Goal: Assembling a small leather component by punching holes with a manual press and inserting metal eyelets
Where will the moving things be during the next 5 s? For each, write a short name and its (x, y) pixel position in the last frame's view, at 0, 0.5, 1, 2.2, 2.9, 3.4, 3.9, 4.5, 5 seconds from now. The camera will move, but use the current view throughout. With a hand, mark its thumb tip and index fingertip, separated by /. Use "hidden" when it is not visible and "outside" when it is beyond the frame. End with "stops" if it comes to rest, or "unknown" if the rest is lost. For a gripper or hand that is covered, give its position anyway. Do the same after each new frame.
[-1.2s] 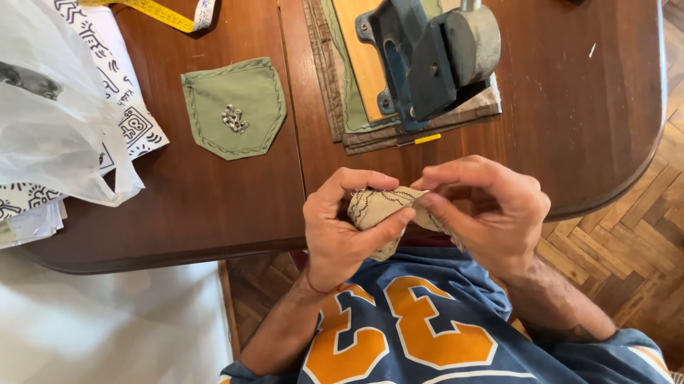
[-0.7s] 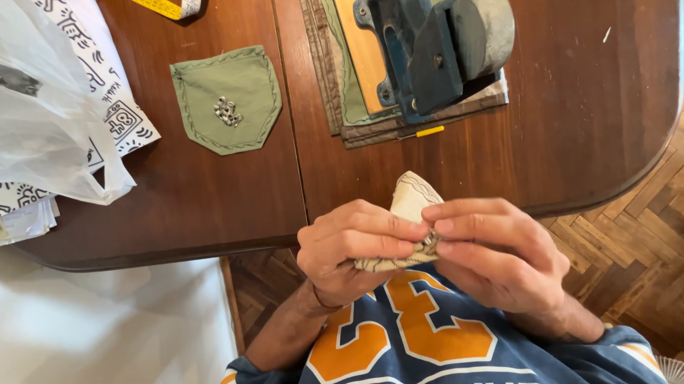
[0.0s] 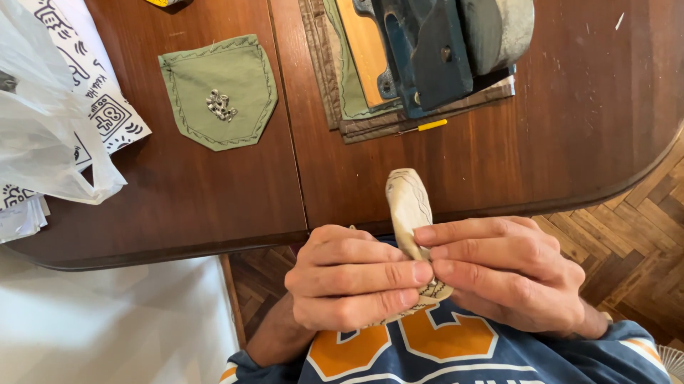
beige stitched fabric pocket piece: (413, 243) (401, 249) (396, 228) (395, 225) (403, 223) (352, 212) (351, 193) (349, 185) (346, 183)
yellow-handled seam ripper: (429, 126) (429, 126) (429, 126) (429, 126) (429, 126) (429, 126) (373, 204) (362, 193) (362, 186)
left hand: (410, 286)/(408, 296) (408, 260)/(391, 248) (398, 234)/(378, 229) (412, 215)/(388, 194) (411, 203)/(393, 174) (330, 190)/(316, 178) (350, 183)/(330, 173) (355, 190)/(338, 179) (350, 188)/(332, 176)
right hand: (440, 282)/(441, 264) (423, 224)/(423, 211) (410, 214)/(412, 211) (410, 190)/(415, 191) (422, 189)/(424, 186) (431, 141)/(434, 122) (371, 208)/(371, 222) (368, 195)/(367, 224) (370, 187)/(368, 221)

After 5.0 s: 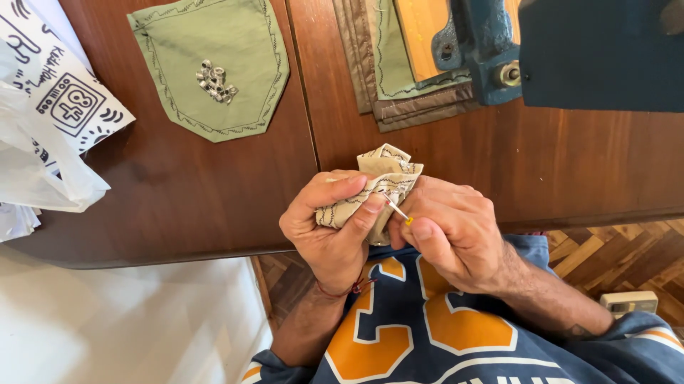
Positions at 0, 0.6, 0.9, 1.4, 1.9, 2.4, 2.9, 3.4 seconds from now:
beige stitched fabric pocket piece: (378, 190) (377, 189) (374, 192) (380, 190) (382, 194) (381, 200) (371, 234) (416, 262)
yellow-handled seam ripper: (407, 220) (414, 219) (411, 218) (410, 217) (412, 213) (457, 207) (503, 192) (600, 279)
left hand: (383, 196)/(360, 180) (385, 198)/(360, 186) (381, 200)/(359, 190) (386, 206)/(368, 197) (403, 207)/(380, 198) (394, 207)/(372, 191) (396, 237)/(371, 204) (414, 246)/(412, 199)
right hand: (417, 216)/(409, 251) (421, 212)/(414, 253) (413, 217)/(408, 253) (412, 215)/(409, 244) (417, 207)/(421, 251) (467, 211)/(455, 229) (407, 224)/(485, 206) (439, 240)/(530, 250)

